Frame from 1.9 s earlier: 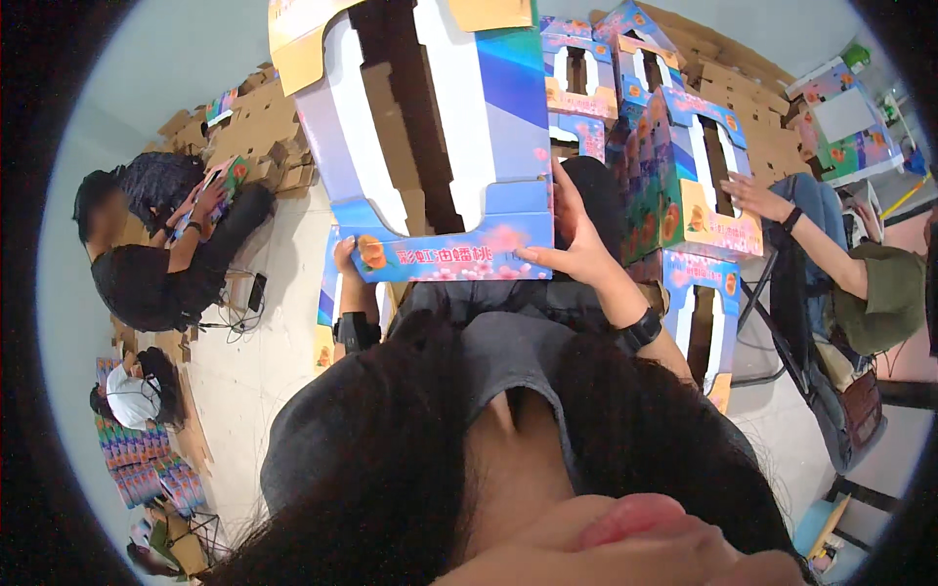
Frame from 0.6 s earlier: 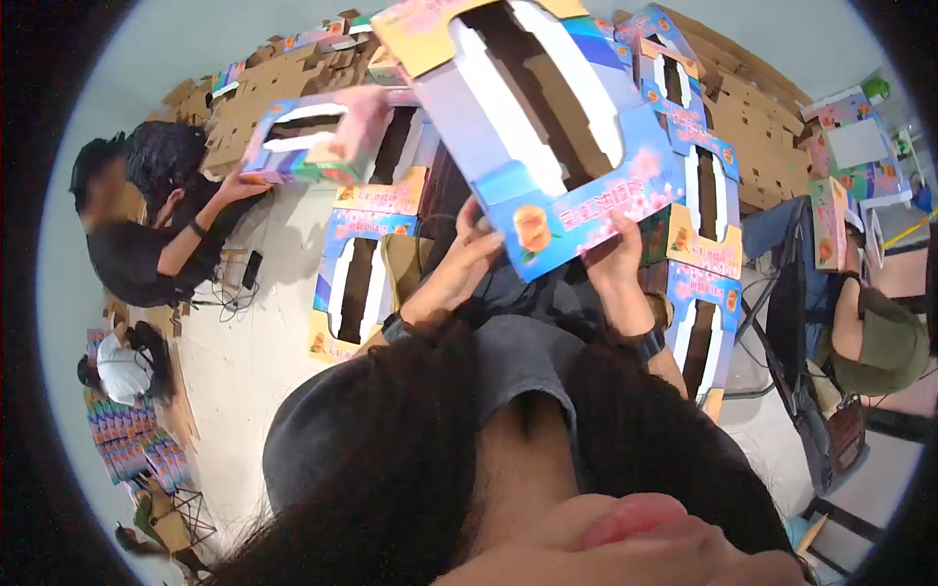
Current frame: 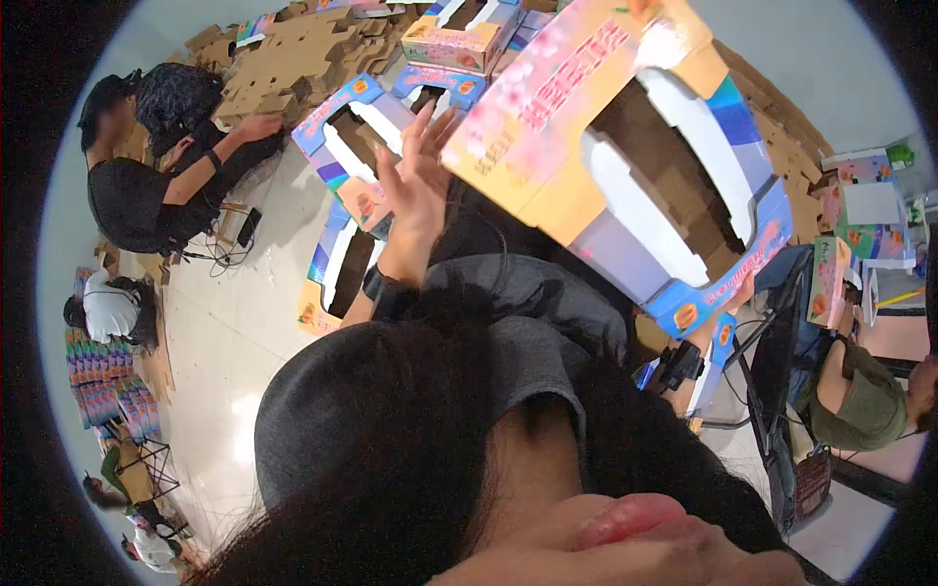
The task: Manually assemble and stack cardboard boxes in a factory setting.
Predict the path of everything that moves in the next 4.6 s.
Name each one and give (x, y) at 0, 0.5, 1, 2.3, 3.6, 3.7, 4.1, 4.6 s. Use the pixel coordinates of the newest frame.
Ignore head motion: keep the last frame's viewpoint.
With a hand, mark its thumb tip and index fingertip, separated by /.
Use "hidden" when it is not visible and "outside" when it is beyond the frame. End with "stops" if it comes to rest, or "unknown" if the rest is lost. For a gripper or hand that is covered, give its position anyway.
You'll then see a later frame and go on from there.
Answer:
yellow and blue peach box: (645, 168) (624, 96) (601, 99) (574, 128) stops
pink and blue peach box: (356, 149) (356, 149) (356, 149) (356, 149) (374, 142) (375, 146) (379, 130) (493, 55)
left hand: (375, 147)/(431, 109) (464, 58)/(480, 57) (496, 88)/(511, 95) (455, 140)/(433, 114) (404, 190)/(390, 160) (400, 188)/(387, 160) (403, 163)/(376, 129) (524, 181)/(510, 116)
right hand: (749, 267)/(735, 251) (755, 137)/(736, 135) (684, 120)/(693, 121) (632, 178)/(657, 166) (602, 205)/(637, 179) (603, 204)/(637, 178) (603, 204)/(638, 180) (603, 204)/(639, 161)

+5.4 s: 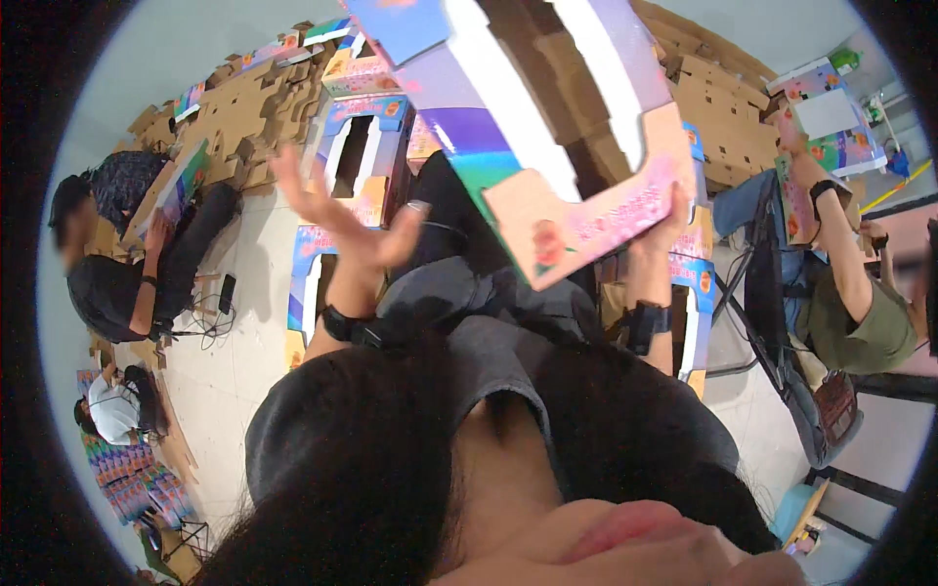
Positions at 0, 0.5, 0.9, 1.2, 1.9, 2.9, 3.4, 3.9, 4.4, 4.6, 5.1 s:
pink and blue peach box: (550, 110) (523, 149) (498, 195) (496, 198) (490, 234) (468, 250) (431, 233) (454, 219) (468, 219) (479, 218) (481, 220)
left hand: (425, 201)/(327, 150) (255, 161)/(290, 119) (366, 200)/(361, 160) (384, 202)/(361, 154) (367, 285)/(355, 219) (366, 229)/(347, 171) (334, 265)/(304, 174) (385, 250)/(335, 163) (377, 257)/(320, 164) (363, 255)/(327, 181) (348, 243)/(330, 197)
right hand: (676, 184)/(659, 164) (707, 173)/(685, 159) (632, 144)/(612, 149) (631, 149)/(651, 141) (644, 189)/(621, 119) (644, 272)/(629, 186) (654, 303)/(654, 181) (615, 276)/(629, 194) (643, 259)/(738, 194) (656, 227)/(690, 179) (637, 224)/(645, 192)

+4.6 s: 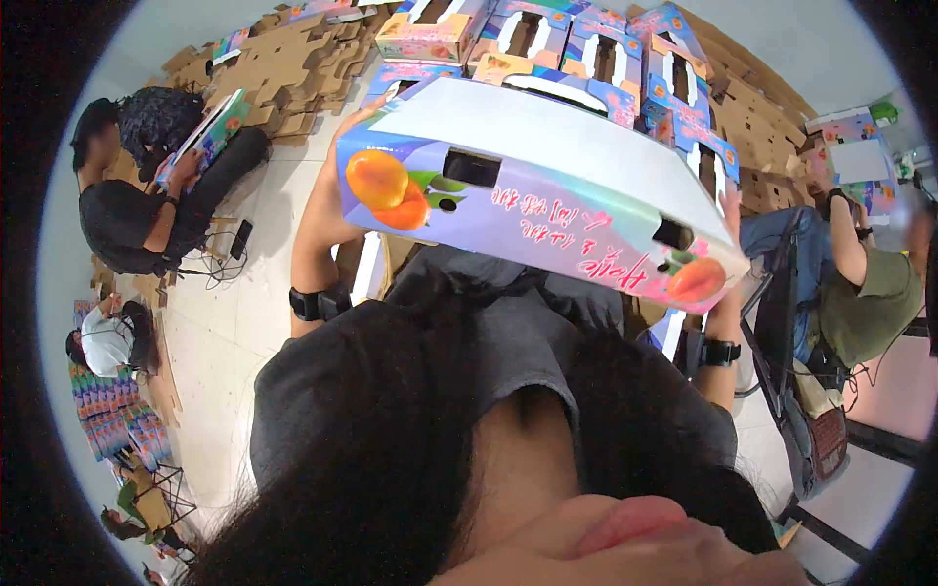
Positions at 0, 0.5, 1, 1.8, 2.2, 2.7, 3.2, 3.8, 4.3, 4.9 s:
pink and blue peach box: (542, 183) (536, 190) (546, 168) (545, 169) (548, 175) (558, 175) (547, 176) (554, 138) (556, 117) (725, 144)
left hand: (407, 206)/(384, 123) (389, 194)/(378, 144) (403, 118)/(422, 116) (507, 242)/(523, 152) (501, 258)/(549, 193) (419, 179)/(392, 108) (371, 188)/(388, 191) (306, 144)/(353, 126) (408, 99)/(401, 73) (686, 81)/(646, 38)
right hand: (694, 231)/(732, 191) (675, 225)/(687, 196) (676, 204)/(662, 197) (593, 234)/(634, 173) (564, 276)/(585, 189) (684, 252)/(716, 217) (672, 232)/(648, 224) (675, 234)/(654, 220) (609, 261)/(596, 235) (781, 253)/(770, 231)

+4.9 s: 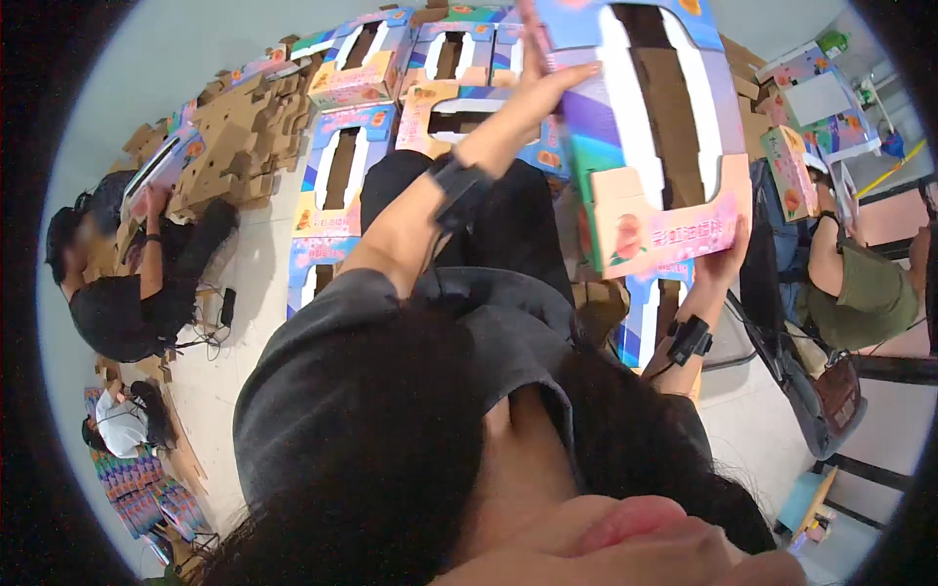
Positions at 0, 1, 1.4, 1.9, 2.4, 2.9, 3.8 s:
pink and blue peach box: (657, 125) (655, 170) (656, 183) (656, 178) stops
left hand: (595, 72)/(552, 36) (642, 204)/(638, 210) (635, 235)/(613, 219) (642, 239)/(614, 205) (600, 130)/(582, 97) (246, 131)/(225, 113) (379, 164)/(371, 151)
right hand: (742, 221)/(728, 199) (711, 223)/(703, 226) (694, 228)/(693, 242) (673, 228)/(711, 226) (616, 234)/(642, 200) (558, 204)/(549, 155) (588, 188)/(596, 175)

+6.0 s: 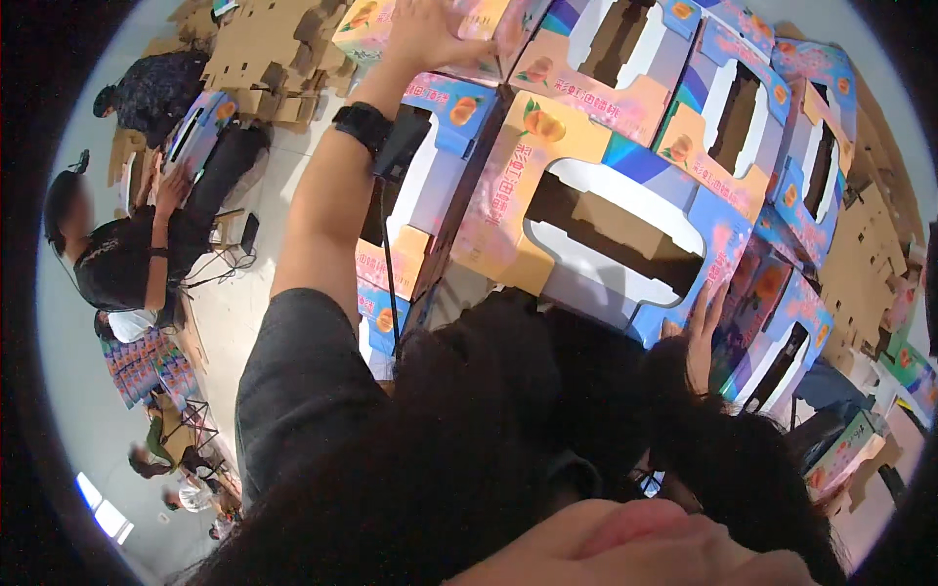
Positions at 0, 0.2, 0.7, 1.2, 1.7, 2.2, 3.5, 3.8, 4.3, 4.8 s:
yellow and blue peach box: (447, 22) (425, 20) (258, 100) outside (530, 519) (517, 512) (527, 484) (529, 477) (527, 495) (502, 540)
left hand: (491, 44)/outside (488, 14)/outside (348, 141)/(271, 64) (360, 553)/(370, 572) (363, 536)/outside (344, 484)/(347, 370) (363, 478)/(339, 388) (373, 473)/(382, 402) (398, 477)/(396, 446) (378, 448)/(399, 417)
right hand: (675, 319)/(710, 281) (675, 318)/(708, 283) (671, 300)/(710, 272) (775, 437)/(753, 397) (680, 455)/(688, 429) (705, 486)/(696, 456) (701, 468)/(705, 434) (605, 521)/(627, 473) (593, 517)/(633, 480) (538, 545)/(595, 571)

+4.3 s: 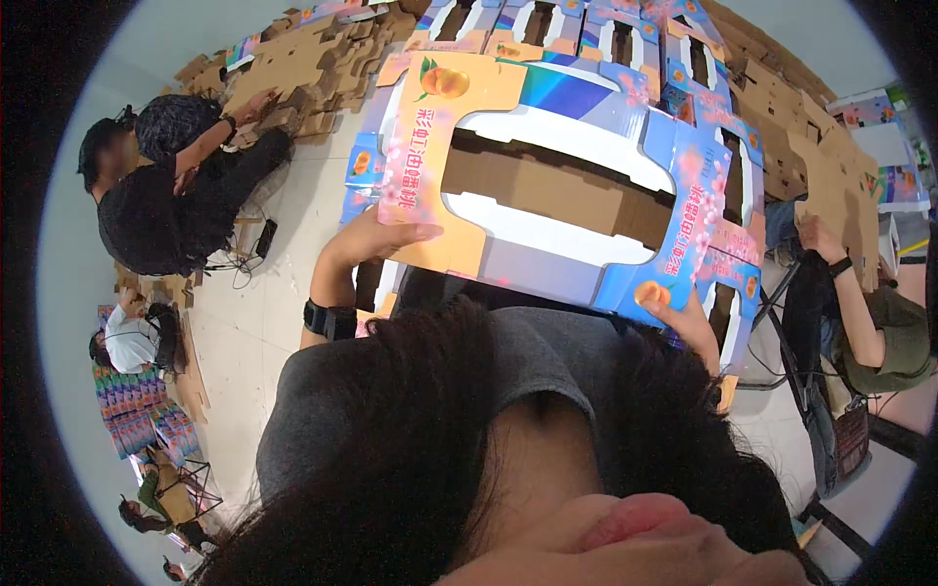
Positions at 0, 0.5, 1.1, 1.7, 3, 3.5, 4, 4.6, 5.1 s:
yellow and blue peach box: (554, 188) (547, 183) (533, 192) (538, 192) (552, 183) (551, 177) (547, 185) (557, 176) (634, 124)
left hand: (431, 236)/(428, 223) (414, 203)/(431, 201) (495, 260)/(503, 167) (510, 288)/(556, 223) (509, 281)/(557, 203) (479, 214)/(482, 167) (382, 218)/(389, 216) (392, 191)/(410, 186) (421, 165)/(479, 160)
right hand: (646, 304)/(664, 266) (598, 283)/(654, 201) (555, 300)/(589, 196) (575, 298)/(581, 216) (575, 298)/(586, 204) (633, 253)/(678, 188) (701, 205)/(683, 202) (696, 210)/(688, 206) (792, 242)/(811, 198)

